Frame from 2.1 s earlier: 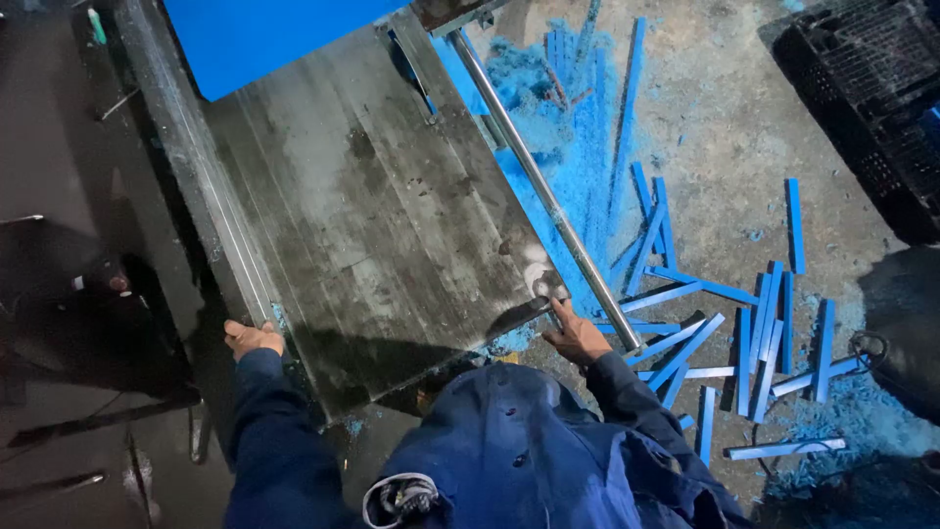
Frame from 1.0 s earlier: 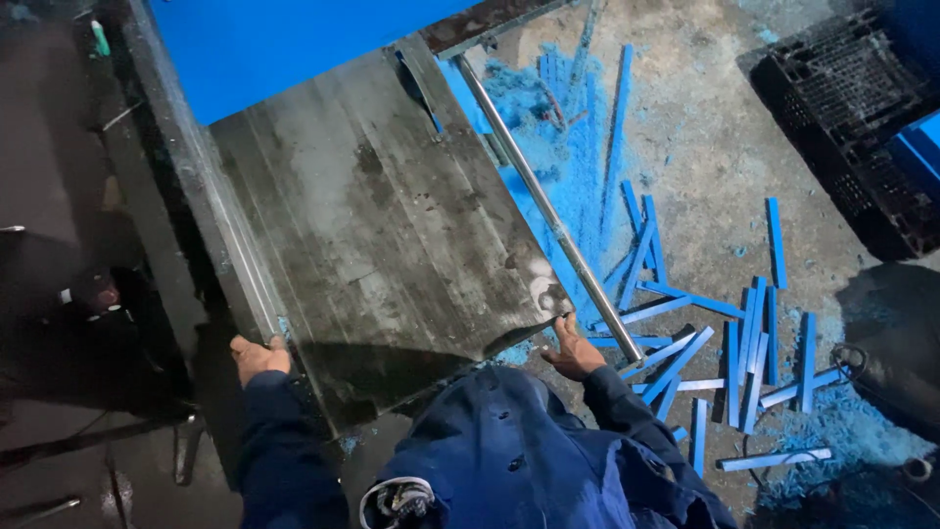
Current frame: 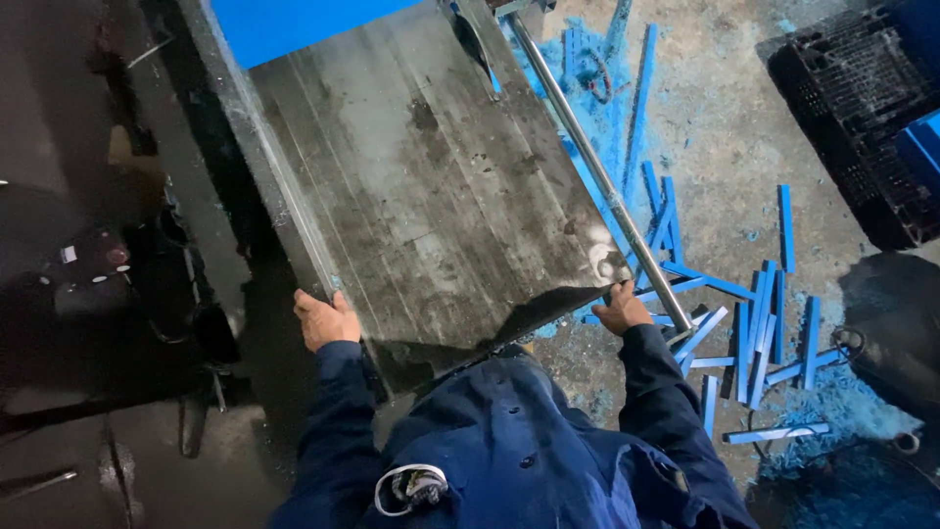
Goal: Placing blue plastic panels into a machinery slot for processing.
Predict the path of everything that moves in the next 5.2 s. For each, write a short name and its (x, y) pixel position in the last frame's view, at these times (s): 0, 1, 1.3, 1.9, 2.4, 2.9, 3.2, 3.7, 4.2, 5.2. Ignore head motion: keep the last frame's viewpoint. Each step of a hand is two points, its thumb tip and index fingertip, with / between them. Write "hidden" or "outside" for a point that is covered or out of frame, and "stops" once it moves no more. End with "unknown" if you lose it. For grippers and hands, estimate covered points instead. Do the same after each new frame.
left hand: (338, 294)/(295, 293) (339, 294)/(294, 292) (339, 294)/(294, 292) (458, 304)/(437, 267) (464, 322)/(442, 270) (466, 322)/(446, 272) (445, 261)/(409, 228) (424, 169)/(363, 133) (636, 299)/(648, 283) (452, 263)/(429, 234)
right hand: (592, 308)/(614, 289) (594, 303)/(615, 290) (595, 304)/(613, 292) (507, 285)/(517, 240) (496, 293)/(498, 253) (494, 295)/(495, 253) (495, 300)/(496, 255) (502, 300)/(497, 256) (509, 297)/(504, 264) (499, 294)/(497, 253)

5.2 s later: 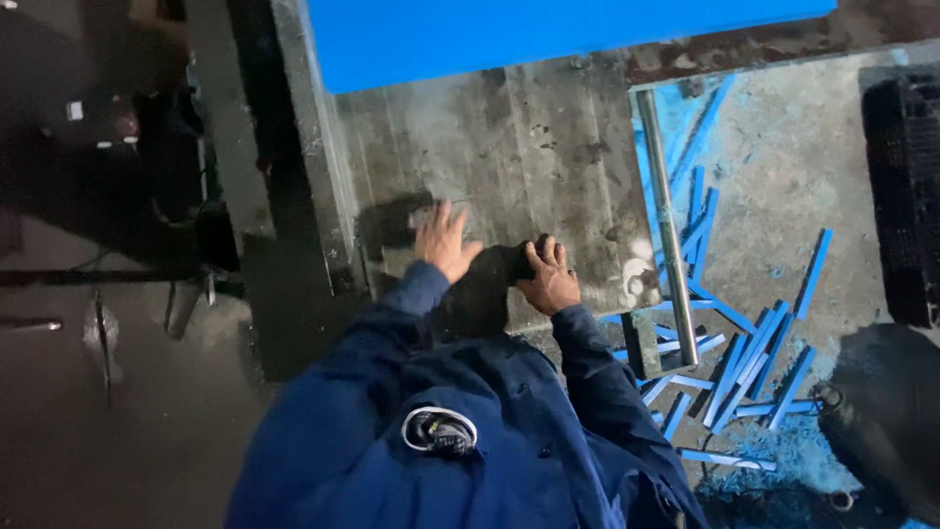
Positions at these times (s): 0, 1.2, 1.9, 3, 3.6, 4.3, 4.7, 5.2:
blue rectangular plastic panel: (467, 37) (453, 50) (457, 73) (471, 168) (495, 235) (539, 216) (653, 157) (775, 91)
left hand: (479, 244)/(462, 207) (457, 92)/(428, 44) (467, 127)/(436, 85) (489, 260)/(461, 219) (415, 314)/(376, 292) (453, 287)/(417, 281) (587, 234)/(566, 223) (721, 193)/(717, 175)
right hand: (519, 288)/(528, 245) (474, 61)/(488, 20) (478, 87)/(492, 51) (502, 224)/(518, 187) (584, 315)/(624, 294) (676, 271)/(703, 252) (652, 234)/(681, 203) (768, 169)/(815, 148)

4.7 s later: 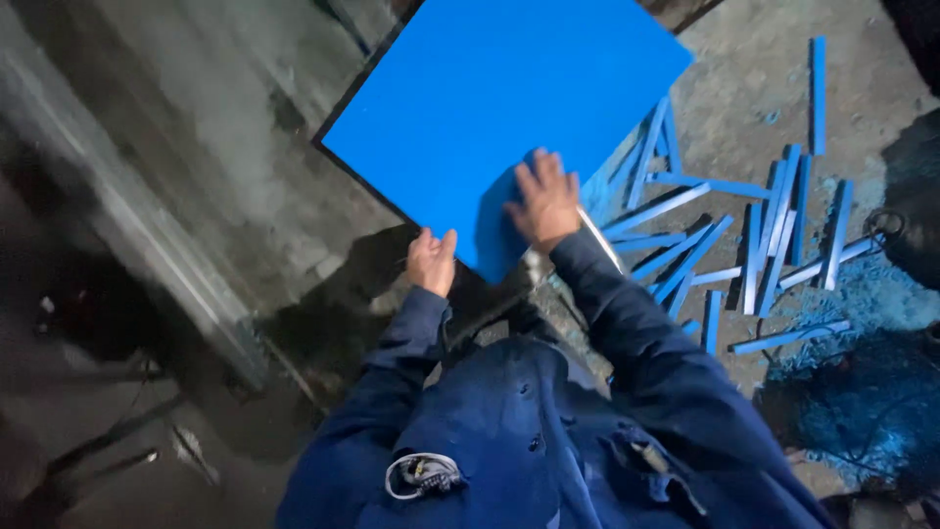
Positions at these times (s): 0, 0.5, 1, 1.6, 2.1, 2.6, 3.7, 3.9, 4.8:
blue rectangular plastic panel: (502, 110) outside outside stops
left hand: (453, 234)/(436, 228) (563, 130)/(558, 108) (434, 272)/(428, 260) (352, 324)/(313, 282) (355, 321)/(309, 270) (353, 322)/(309, 270) (353, 323)/(308, 271) (351, 316)/(308, 268) (352, 288)/(304, 245)
right hand: (512, 207)/(524, 163) (616, 69)/(657, 19) (437, 265)/(428, 220) (400, 297)/(381, 243) (401, 294)/(369, 233) stops

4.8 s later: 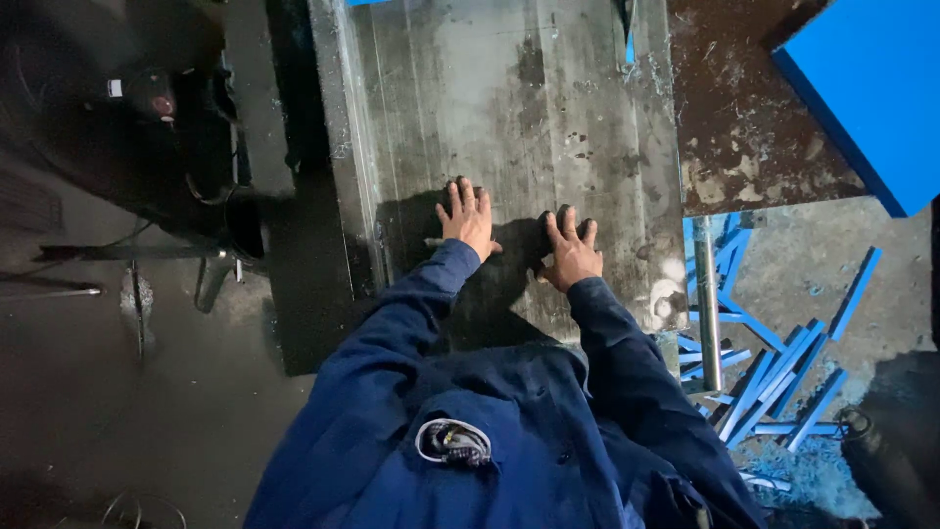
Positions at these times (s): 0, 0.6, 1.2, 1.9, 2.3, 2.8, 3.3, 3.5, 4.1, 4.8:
blue rectangular plastic panel: (367, 3) (367, 3) (367, 3) (494, 5) outside outside (498, 26) (499, 40) (517, 68) (533, 165)
left hand: (498, 249)/(482, 188) (505, 241)/(487, 178) (499, 120)/(473, 46) (493, 94)/(469, 28) (494, 113)/(475, 50) (497, 133)/(479, 74) (500, 167)/(483, 109) (502, 181)/(485, 124) (507, 218)/(491, 164) (519, 323)/(503, 281)
right hand: (539, 280)/(548, 215) (541, 282)/(548, 214) (541, 283)/(549, 217) (530, 233)/(547, 195) (505, 64)/(517, 18) (495, 43)/(510, 3) (498, 82)/(512, 44) (499, 98)/(513, 61) (506, 141)/(520, 103) (520, 262)/(535, 224)

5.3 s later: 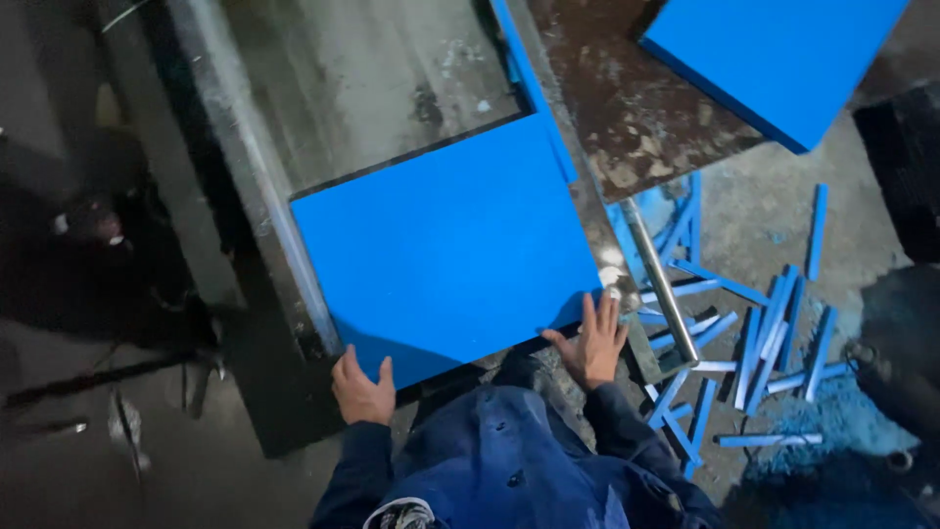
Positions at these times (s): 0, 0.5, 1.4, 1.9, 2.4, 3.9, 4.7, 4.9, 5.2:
blue rectangular plastic panel: (445, 250) (469, 247) (477, 241) (514, 245) (519, 242) (844, 64) hidden hidden hidden
thin blue plastic strip: (535, 91) (569, 111) (764, 350) (764, 350) (764, 350) hidden hidden hidden hidden
left hand: (387, 361)/(350, 345) (379, 372)/(342, 367) (381, 356)/(350, 353) (419, 358)/(397, 371) (411, 359)/(388, 366) (610, 346)/(602, 344) (574, 494)/(569, 477) outside outside
right hand: (545, 331)/(581, 294) (578, 195)/(595, 185) (636, 292)/(652, 283) (635, 269)/(649, 269) (648, 274)/(659, 283) (678, 439)/(693, 439) outside outside outside

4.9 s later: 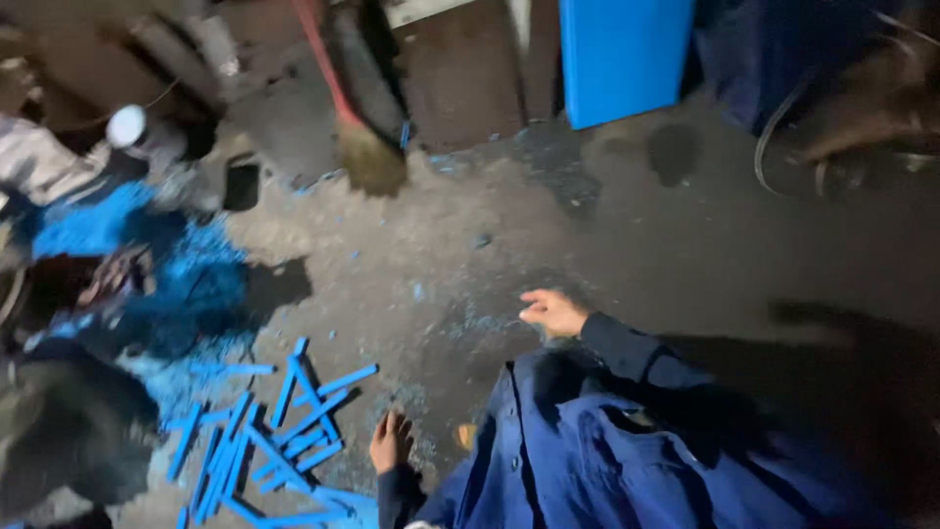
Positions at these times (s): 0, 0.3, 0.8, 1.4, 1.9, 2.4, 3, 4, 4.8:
long blue plastic panel: (624, 56) (624, 56) (624, 56) outside hidden hidden outside (569, 144) (559, 180)
left hand: (391, 414)/(392, 408) (491, 270)/(491, 271) (565, 100)/(561, 107) (532, 110)/(537, 120) (583, 133)/(583, 151) (580, 93)/(571, 104) outside (439, 252)/(438, 246) (445, 280)/(449, 294)
right hand: (521, 317)/(520, 299) (673, 210)/(669, 210) (720, 124)/(715, 140) outside unknown

